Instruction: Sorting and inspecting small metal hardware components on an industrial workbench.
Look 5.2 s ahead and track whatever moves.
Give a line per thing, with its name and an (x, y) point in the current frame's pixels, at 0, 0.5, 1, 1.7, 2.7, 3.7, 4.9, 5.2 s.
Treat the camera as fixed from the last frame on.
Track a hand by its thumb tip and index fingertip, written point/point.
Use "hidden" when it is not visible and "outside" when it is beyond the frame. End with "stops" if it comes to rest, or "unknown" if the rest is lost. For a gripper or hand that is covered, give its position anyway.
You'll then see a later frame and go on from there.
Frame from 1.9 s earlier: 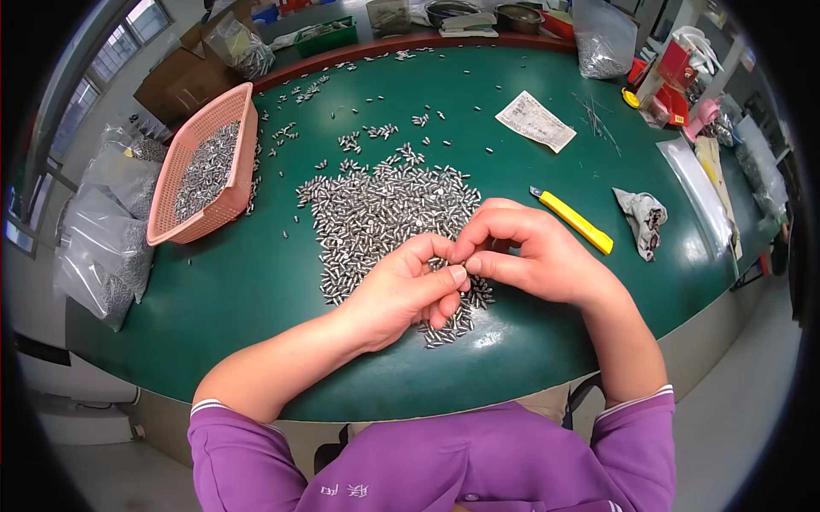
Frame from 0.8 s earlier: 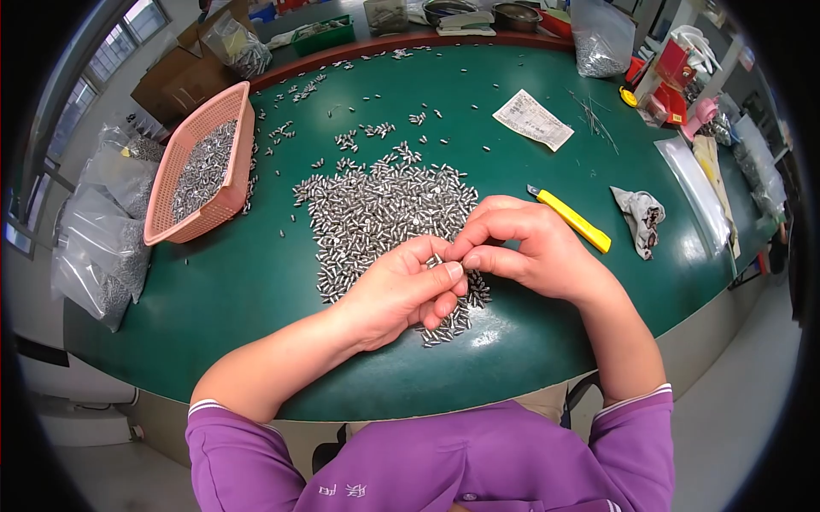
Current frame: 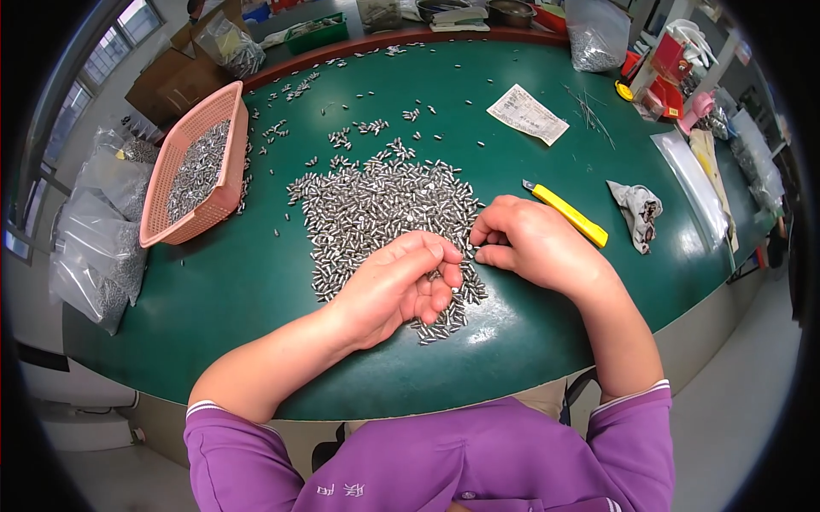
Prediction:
small silver metal part: hidden hidden hidden hidden hidden (486, 234) (459, 240) (441, 248)
right hand: (489, 257)/(486, 241) (482, 244)/(483, 233) (481, 243)/(478, 232) (473, 240)/(474, 231) (488, 244)/(483, 234) (501, 231)/(496, 218) (469, 238)/(466, 231) (488, 229)/(486, 217)

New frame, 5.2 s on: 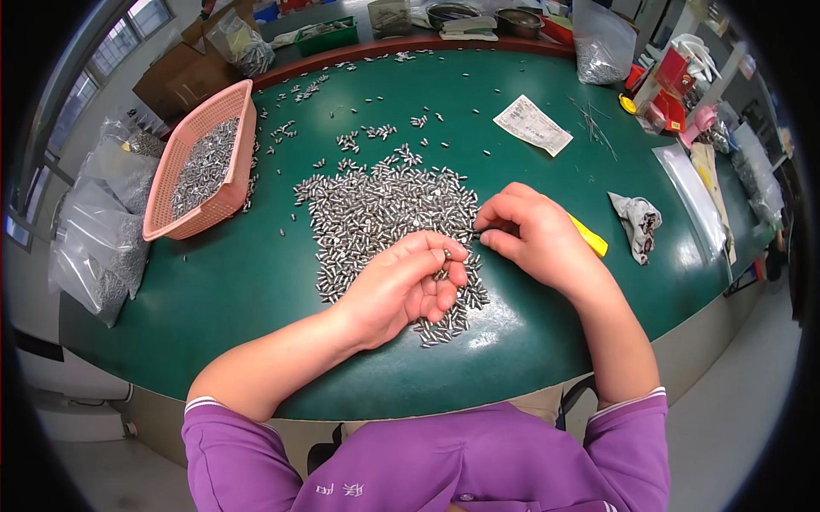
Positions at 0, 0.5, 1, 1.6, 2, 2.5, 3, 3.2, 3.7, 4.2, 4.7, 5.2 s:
small silver metal part: hidden hidden hidden hidden (479, 236) (458, 259) (446, 254) hidden hidden hidden hidden hidden
small silver metal part: hidden hidden hidden hidden hidden hidden hidden hidden hidden (477, 229) (458, 256) (445, 252)
right hand: (491, 236)/(490, 225) (469, 249)/(465, 244) (496, 224)/(493, 213) (493, 240)/(491, 228) (493, 238)/(493, 229) (466, 256)/(464, 247) (503, 219)/(502, 210) (500, 230)/(498, 220) (464, 253)/(459, 246) (491, 234)/(490, 224) (466, 252)/(464, 243) (497, 219)/(493, 209)

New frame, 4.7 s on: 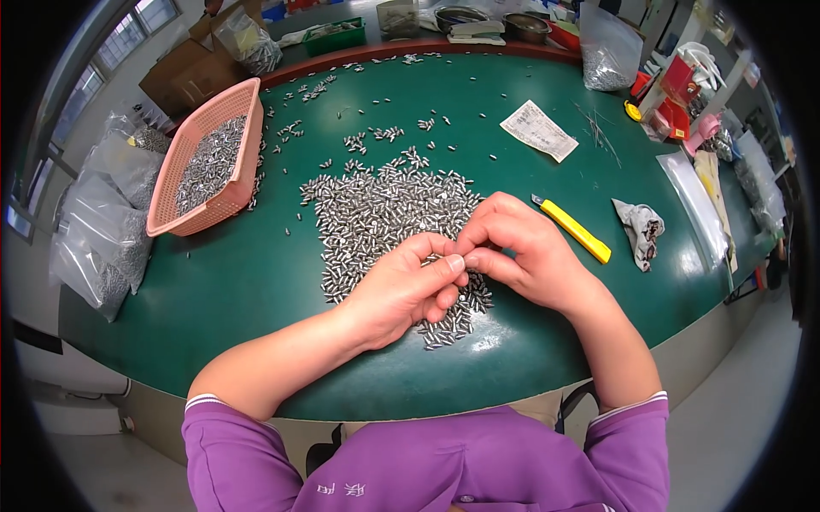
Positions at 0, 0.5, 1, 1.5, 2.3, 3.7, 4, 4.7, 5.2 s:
small silver metal part: hidden (485, 220) (464, 249) (449, 253) hidden hidden hidden hidden hidden
left hand: (455, 256)/(458, 257) (445, 247)/(460, 256) (453, 254)/(459, 256) (445, 248)/(459, 259) (460, 261)/(464, 254) (444, 247)/(463, 255) (440, 244)/(459, 255) (460, 263)/(463, 261) (451, 255)/(466, 265)
right hand: (471, 255)/(469, 246) (501, 223)/(498, 213) (475, 246)/(476, 239) (499, 239)/(493, 228) (471, 256)/(467, 249) (493, 239)/(490, 228) (505, 238)/(499, 231) (479, 258)/(479, 248) (487, 246)/(483, 234)

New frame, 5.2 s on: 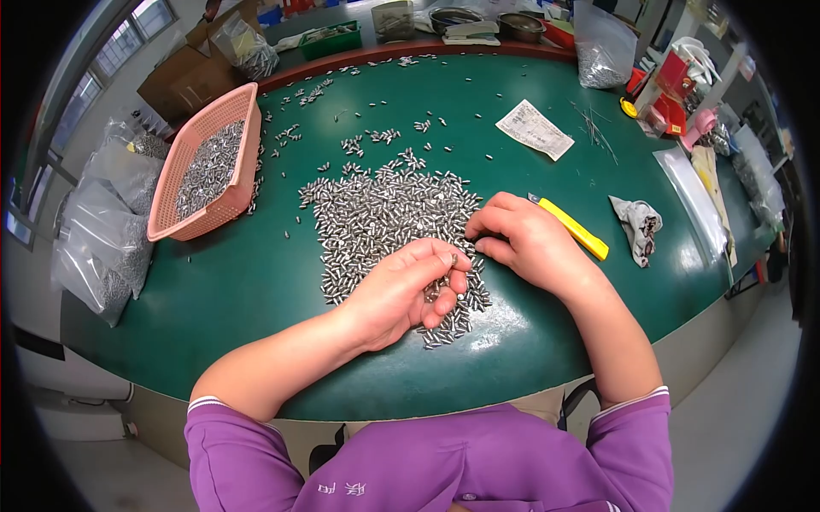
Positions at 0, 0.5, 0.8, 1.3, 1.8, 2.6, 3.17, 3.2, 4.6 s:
left hand: (449, 255)/(464, 264) (457, 264)/(465, 252) (456, 261)/(459, 253) (436, 242)/(460, 252) unknown
right hand: (485, 246)/(481, 234) (476, 242)/(474, 238) (471, 252)/(465, 244) (492, 244)/(485, 232) (489, 252)/(485, 238) (474, 255)/(464, 244) (504, 245)/(500, 235) (502, 243)/(498, 234) (469, 260)/(466, 250)

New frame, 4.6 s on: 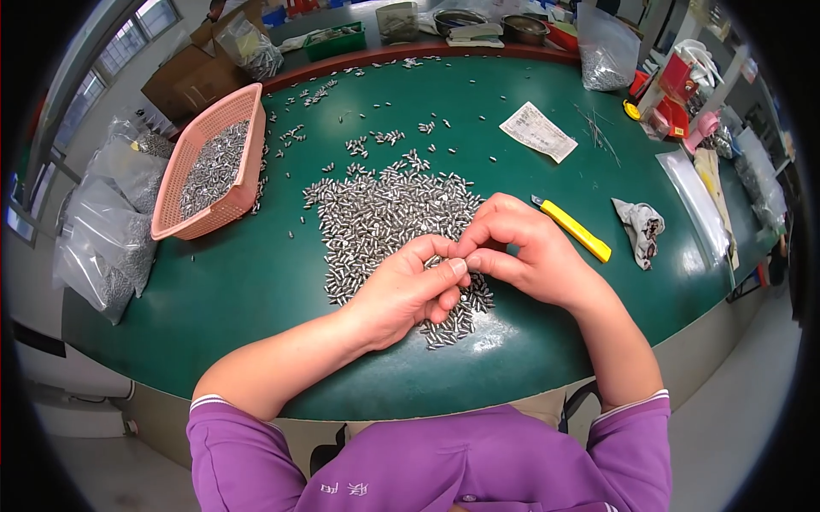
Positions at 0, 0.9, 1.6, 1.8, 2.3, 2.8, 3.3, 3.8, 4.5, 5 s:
small silver metal part: hidden (477, 254) (462, 257) (462, 256) (449, 251) hidden hidden hidden hidden hidden
small silver metal part: hidden hidden hidden hidden hidden hidden hidden hidden (471, 244) (456, 258)
left hand: (459, 261)/(464, 256) (449, 250)/(465, 256) (458, 259)/(462, 251) (457, 256)/(462, 251) (445, 242)/(466, 254) (444, 243)/(460, 255) (454, 254)/(460, 255) (448, 249)/(462, 258) (451, 251)/(459, 253) (453, 255)/(462, 258)
right hand: (473, 261)/(469, 251) (493, 253)/(492, 244) (471, 255)/(469, 249) (473, 254)/(471, 247) (490, 252)/(485, 242) (489, 253)/(488, 241) (481, 248)/(481, 241) (497, 253)/(489, 241) (484, 245)/(488, 238) (509, 233)/(501, 220)

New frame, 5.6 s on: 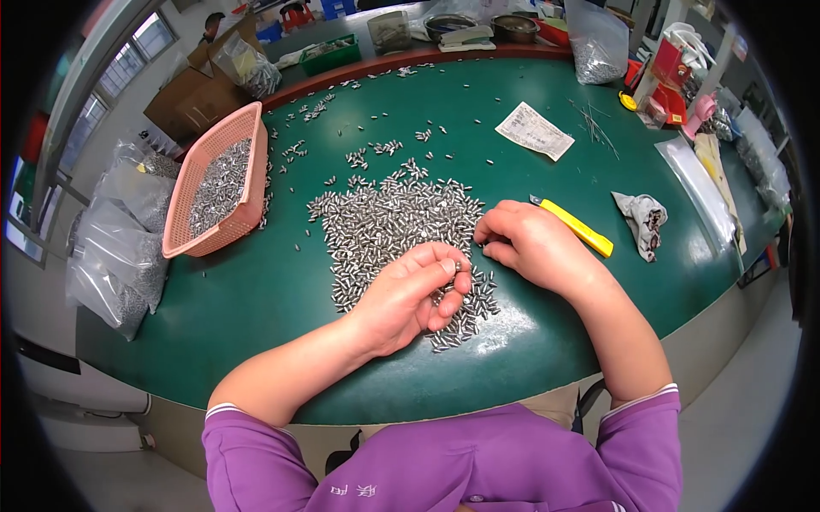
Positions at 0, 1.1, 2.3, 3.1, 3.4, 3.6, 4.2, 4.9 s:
small silver metal part: hidden hidden (488, 218) (451, 277) (441, 267) hidden hidden hidden
small silver metal part: hidden hidden hidden hidden hidden hidden (490, 243) (452, 278)
left hand: (451, 262)/(464, 263) (166, 141)/(179, 161) (416, 255)/(427, 240) (447, 278)/(454, 272) (437, 264)/(448, 269) unknown
right hand: (494, 250)/(489, 238) (492, 249)/(486, 236) (501, 222)/(497, 212) (462, 280)/(450, 262) (482, 234)/(470, 216) (506, 223)/(501, 208) (500, 249)/(499, 238) (468, 272)/(464, 261)

